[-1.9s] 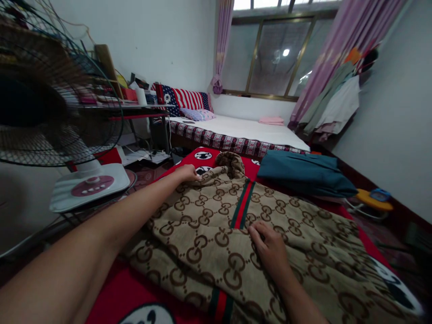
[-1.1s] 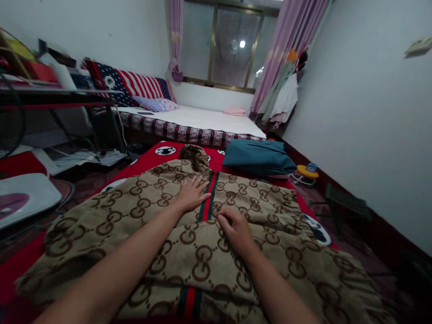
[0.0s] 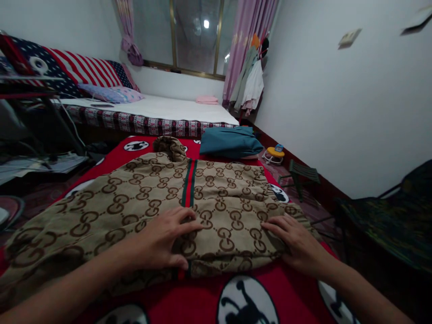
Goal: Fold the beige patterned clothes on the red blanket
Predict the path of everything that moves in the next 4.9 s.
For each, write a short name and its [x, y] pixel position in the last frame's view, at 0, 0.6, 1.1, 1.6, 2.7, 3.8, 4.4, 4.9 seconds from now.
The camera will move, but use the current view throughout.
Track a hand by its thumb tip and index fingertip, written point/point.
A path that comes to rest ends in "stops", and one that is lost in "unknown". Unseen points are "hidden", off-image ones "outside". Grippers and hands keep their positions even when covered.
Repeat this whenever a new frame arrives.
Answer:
beige patterned garment: [184, 218] [187, 224] [183, 219] [181, 219] [181, 217] [185, 227] [184, 226] [184, 231]
left hand: [189, 260]/[204, 230] [219, 217]/[219, 211] [205, 206]/[212, 194] [186, 171]/[192, 167] [151, 145]/[149, 149] [174, 182]/[180, 172] [155, 171]/[164, 164] [154, 203]/[165, 205]
right hand: [284, 249]/[260, 228] [248, 213]/[241, 205] [233, 170]/[237, 170] [220, 174]/[219, 172] [228, 170]/[225, 167] [239, 171]/[245, 154] [262, 172]/[259, 168] [269, 199]/[259, 197]

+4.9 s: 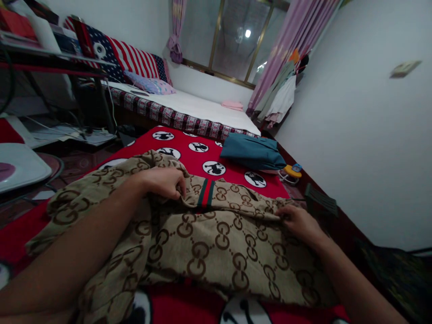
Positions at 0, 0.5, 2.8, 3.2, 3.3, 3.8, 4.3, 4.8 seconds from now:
left hand: [176, 196]/[184, 200] [209, 200]/[210, 180] [187, 173]/[188, 166] [173, 156]/[174, 160] [175, 160]/[176, 160] [200, 206]/[210, 196] [205, 216]/[216, 195] [191, 177]/[187, 165]
right hand: [287, 221]/[275, 215] [257, 202]/[259, 191] [290, 211]/[291, 207] [290, 188]/[289, 186] [282, 190]/[281, 186] [237, 214]/[233, 206] [282, 199]/[279, 192] [279, 206]/[294, 201]

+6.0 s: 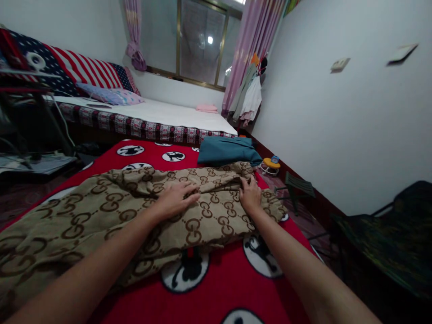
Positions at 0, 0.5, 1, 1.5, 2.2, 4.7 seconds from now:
beige patterned garment: [172, 216] [171, 211] [178, 215] [188, 214] [189, 210] [181, 208]
left hand: [196, 196]/[195, 187] [204, 211]/[205, 194] [205, 213]/[206, 200] [188, 192]/[186, 181] [166, 178]/[160, 173] [228, 188]/[218, 169]
right hand: [242, 189]/[242, 177] [248, 186]/[244, 183] [247, 181]/[247, 183] [230, 190]/[229, 182] [230, 189]/[231, 181] [252, 169]/[252, 169]

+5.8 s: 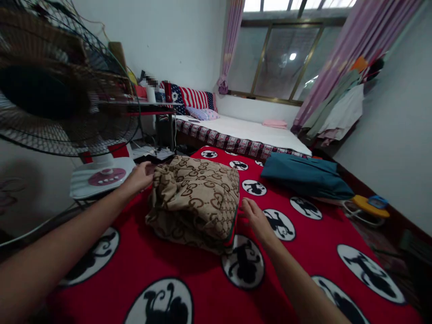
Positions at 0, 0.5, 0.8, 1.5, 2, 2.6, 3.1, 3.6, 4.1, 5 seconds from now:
beige patterned garment: [196, 200] [229, 205] [263, 224] [266, 222] [266, 225] [263, 223] [268, 225] [268, 223] [263, 221] [262, 232]
right hand: [240, 200]/[238, 198] [262, 203]/[267, 194] [323, 235]/[331, 224] [230, 221]/[226, 213] [229, 212]/[230, 199] [292, 195]/[293, 193] [242, 219]/[245, 198] [252, 261]/[251, 247] [272, 236]/[267, 240] [333, 244]/[319, 235]

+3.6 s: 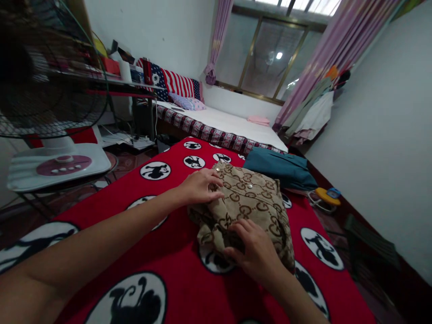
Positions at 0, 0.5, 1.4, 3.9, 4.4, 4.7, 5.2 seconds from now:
beige patterned garment: [244, 212] [241, 210] [238, 220] [245, 180] [261, 186] [266, 210] [262, 212]
left hand: [223, 193]/[224, 187] [199, 190]/[201, 191] [200, 237]/[195, 232] [242, 165]/[243, 151] unknown
right hand: [228, 247]/[228, 234] [247, 223]/[243, 227] [298, 227]/[287, 220] [348, 187]/[340, 182] [325, 223]/[314, 191] [334, 217]/[315, 212] [290, 203]/[306, 197]

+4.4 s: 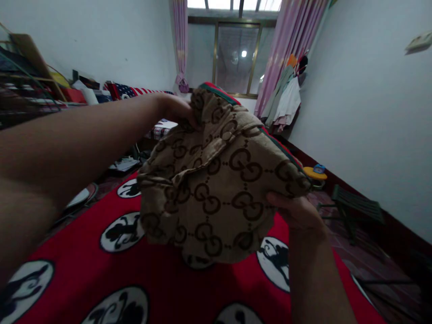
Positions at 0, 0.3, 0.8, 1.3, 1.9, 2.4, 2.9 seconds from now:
beige patterned garment: [217, 178] [244, 200] [242, 203] [239, 212] stops
right hand: [268, 197]/[264, 172] [300, 191]/[287, 191] [267, 188]/[282, 179] [271, 204]/[276, 211] [212, 198]/[210, 179] unknown

